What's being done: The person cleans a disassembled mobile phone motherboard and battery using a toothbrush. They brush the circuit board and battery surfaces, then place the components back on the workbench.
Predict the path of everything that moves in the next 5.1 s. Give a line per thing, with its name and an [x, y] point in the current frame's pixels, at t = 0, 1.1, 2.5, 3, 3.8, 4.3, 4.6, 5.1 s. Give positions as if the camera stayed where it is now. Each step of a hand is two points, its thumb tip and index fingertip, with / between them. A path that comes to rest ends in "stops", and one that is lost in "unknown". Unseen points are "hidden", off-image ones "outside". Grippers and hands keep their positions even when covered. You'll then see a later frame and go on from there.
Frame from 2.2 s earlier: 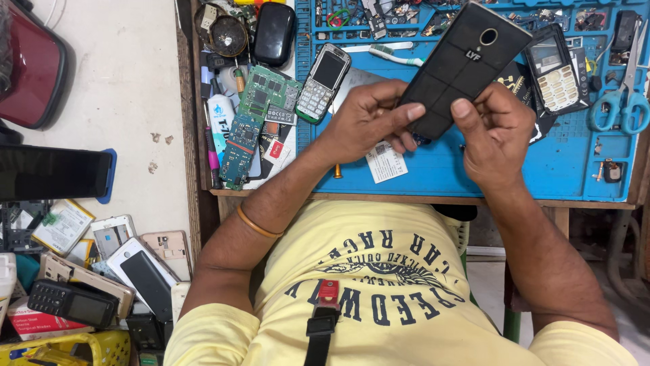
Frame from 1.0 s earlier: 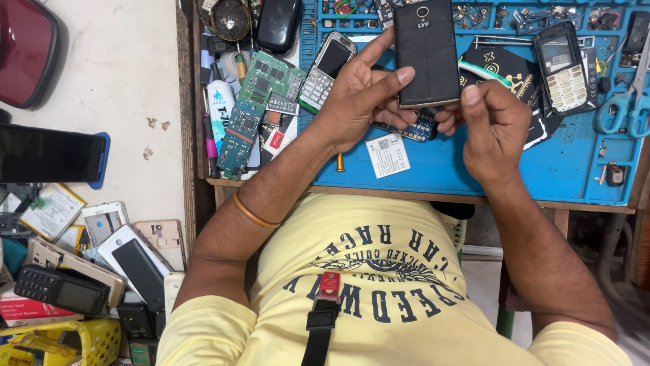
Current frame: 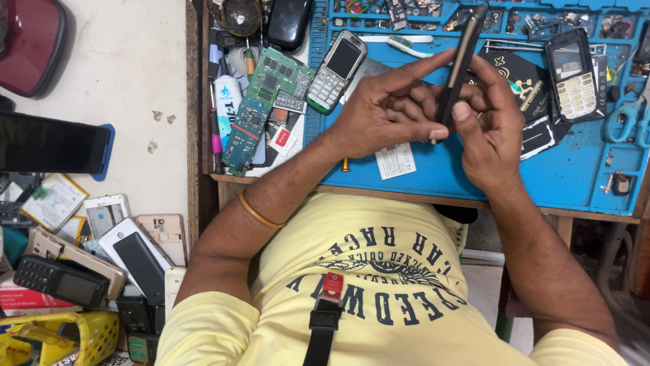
black LYF smartphone: [459, 71] [253, 22] hidden [235, 86] stops
keypad phone body: [336, 71] [336, 71] [336, 71] [347, 68] [433, 105] [442, 97] [447, 97] [457, 99]
black keypad phone front cover: [573, 75] [573, 75] [499, 108] [494, 110] [462, 107] [456, 99] [458, 98] [467, 95]
left hand: [439, 138]/[444, 58] outside/[230, 14] [307, 83]/[289, 61] [345, 80]/[326, 70] [430, 69]/[451, 84] [439, 89]/[445, 101] [441, 98]/[438, 105] [453, 110]/[460, 61]
right hand: [461, 107]/[472, 60] [525, 108]/[527, 94] [498, 130]/[531, 85] [500, 121]/[515, 111] [435, 137]/[462, 125] [427, 139]/[460, 111] [426, 139]/[464, 93] [444, 135]/[487, 89]

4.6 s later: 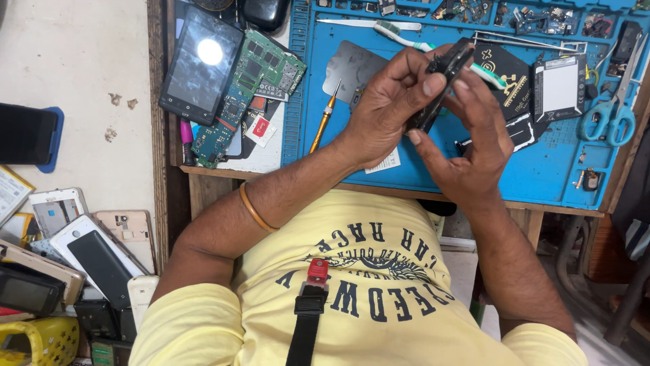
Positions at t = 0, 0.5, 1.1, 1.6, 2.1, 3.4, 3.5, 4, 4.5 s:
keypad phone body: [437, 85] [446, 88] [450, 85] [458, 98] [461, 105] [451, 120] [451, 124] stops
black keypad phone front cover: [447, 86] [457, 84] [463, 83] [458, 98] [461, 105] [453, 123] [452, 126] stops
small silver metal piece: hidden hidden hidden [485, 78] [478, 101] [457, 111] [459, 111] [466, 107] hidden
left hand: [429, 86]/[424, 94] [441, 99]/[449, 48] [450, 113]/[455, 65] [438, 87]/[447, 57] [439, 96]/[451, 75] [455, 132]/[463, 104] [453, 137]/[461, 102] [455, 140]/[454, 113] [453, 142]/[447, 120]
right hand: [410, 129]/[454, 82] [429, 125]/[476, 79] [419, 134]/[474, 85] [463, 121]/[478, 72] [485, 112]/[475, 87] [464, 134]/[479, 105] [466, 130]/[484, 104] [477, 134]/[484, 108] [473, 133]/[473, 119]

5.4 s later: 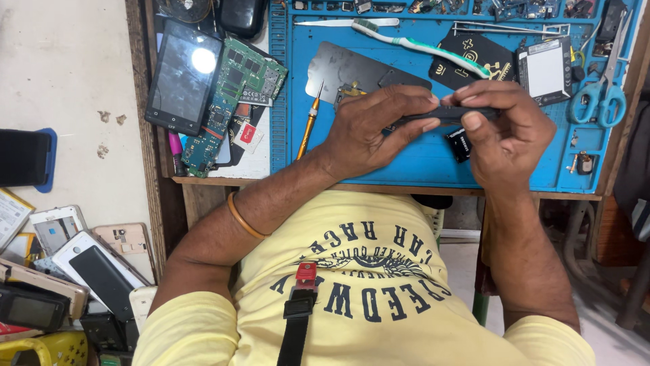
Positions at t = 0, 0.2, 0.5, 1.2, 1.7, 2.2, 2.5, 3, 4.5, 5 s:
keypad phone body: [443, 116] [440, 117] [432, 119] [444, 110] [441, 90] [454, 120] [447, 117] [450, 116] [440, 122] [436, 122]
black keypad phone front cover: [443, 117] [440, 118] [432, 119] [444, 111] [449, 117] [454, 124] [447, 120] [450, 119] [441, 130] [438, 128]
small silver metal piece: hidden hidden hidden hidden [469, 100] [480, 94] [461, 102] [452, 120] [440, 168] [440, 168]
left hand: [430, 130]/[429, 107] [424, 113]/[419, 101] [419, 92]/[425, 88] [429, 124]/[439, 99] [399, 69]/[428, 69] [427, 101]/[446, 105] [437, 126]/[449, 95] [434, 134]/[444, 103] [439, 148]/[432, 124] [440, 148]/[450, 100]
right hand: [468, 116]/[468, 105] [480, 111]/[472, 85] [421, 141]/[442, 110] [465, 117]/[464, 99] [463, 113]/[491, 58] [477, 117]/[499, 92] [461, 117]/[486, 99] [465, 128]/[474, 100] [462, 140]/[476, 97] [452, 138]/[457, 87]

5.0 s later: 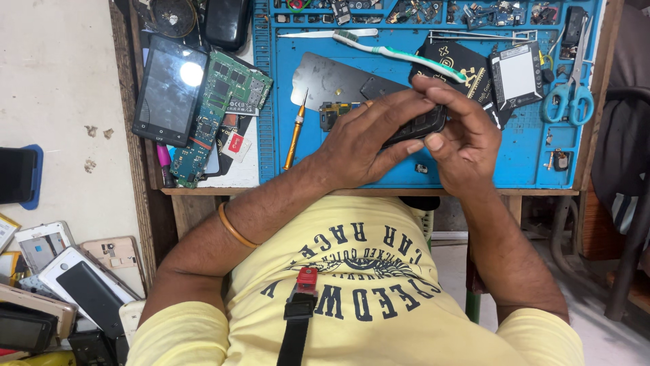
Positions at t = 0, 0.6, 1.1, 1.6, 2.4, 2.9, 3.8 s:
keypad phone body: [414, 125] [421, 114] [418, 125] [423, 133] [422, 129] [412, 123] [403, 99]
black keypad phone front cover: [416, 130] [423, 117] [420, 127] [425, 136] hidden hidden hidden
left hand: [420, 149]/[425, 103] [414, 137]/[424, 98] [412, 143]/[421, 112] [420, 153]/[430, 118] [406, 114]/[417, 92] [399, 104]/[405, 95] [380, 88]/[391, 63]
right hand: [430, 139]/[432, 91] [430, 128]/[432, 85] [423, 132]/[431, 114] [479, 120]/[458, 102] [448, 104]/[434, 105] [433, 112]/[426, 116] [415, 123]/[420, 118]

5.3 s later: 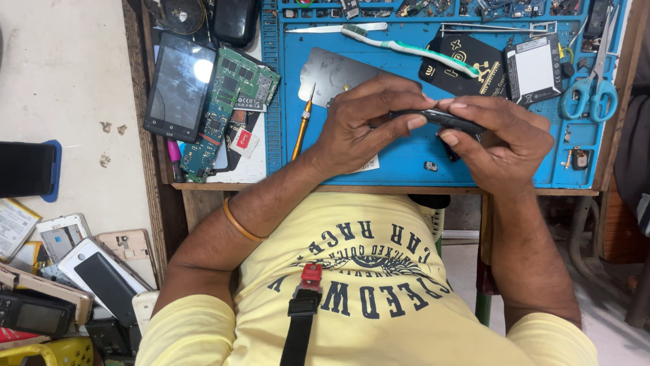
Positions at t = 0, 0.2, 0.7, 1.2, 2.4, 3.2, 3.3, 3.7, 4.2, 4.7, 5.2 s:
keypad phone body: [435, 118] [431, 120] [437, 116] [434, 116] [425, 101] [389, 89] [376, 77] [281, 33] [289, 36] [293, 46] [311, 44]
black keypad phone front cover: [435, 120] [432, 121] [436, 117] [433, 117] [426, 101] [391, 89] [378, 77] hidden hidden hidden hidden
blue phone motherboard: [367, 106] [367, 106] [367, 106] [367, 106] [367, 106] [367, 106] [367, 106] [367, 106] [366, 110] [395, 86] [434, 64]
left hand: [419, 125]/[428, 106] [418, 128]/[426, 110] [412, 120]/[421, 102] [412, 121]/[421, 100] [406, 106]/[402, 49] [376, 74]/[396, 37] [363, 61]/[385, 23] outside [297, 11]/outside [314, 18]/[304, 6] [304, 9]/[321, 0]
right hand: [443, 133]/[457, 107] [447, 131]/[457, 111] [459, 132]/[464, 106] [455, 135]/[462, 109] [451, 108]/[458, 83] [392, 154]/[404, 105] [394, 149]/[404, 109] [524, 79]/[532, 63] [389, 137]/[393, 99] [416, 119]/[436, 88] [454, 110]/[478, 76]

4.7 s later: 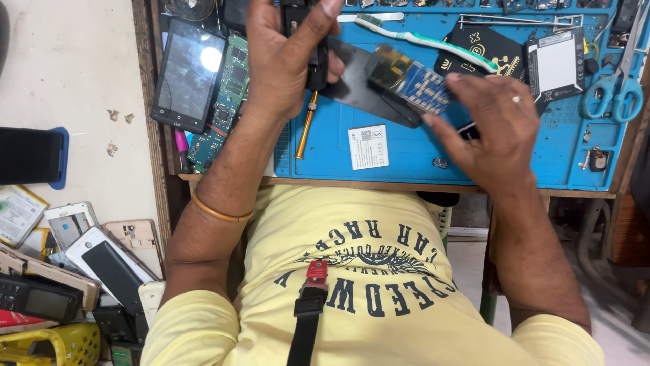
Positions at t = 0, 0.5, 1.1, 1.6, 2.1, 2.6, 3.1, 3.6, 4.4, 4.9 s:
keypad phone body: [308, 39] [325, 37] [311, 47] [308, 39] [305, 32] [296, 22] hidden hidden [299, 58] hidden
blue phone motherboard: [409, 81] [450, 60] [430, 69] [427, 70] [427, 70] [431, 69] [444, 57] [462, 52] [492, 42] [488, 41]
small silver metal piece: [439, 162] [439, 162] [439, 162] [439, 162] [439, 162] [439, 162] [439, 162] [439, 162] [433, 115] hidden
left hand: [329, 10]/outside [319, 1]/outside [325, 15]/[329, 6] outside/[260, 15] [325, 44]/outside [320, 38]/outside unknown
right hand: [429, 116]/[452, 85] [468, 107]/[496, 73] [450, 116]/[474, 91] [447, 116]/[469, 93] [444, 114]/[468, 90] [448, 110]/[470, 86] [462, 103]/[482, 77] [473, 102]/[496, 70] [496, 96]/[523, 65] [496, 99]/[526, 64]

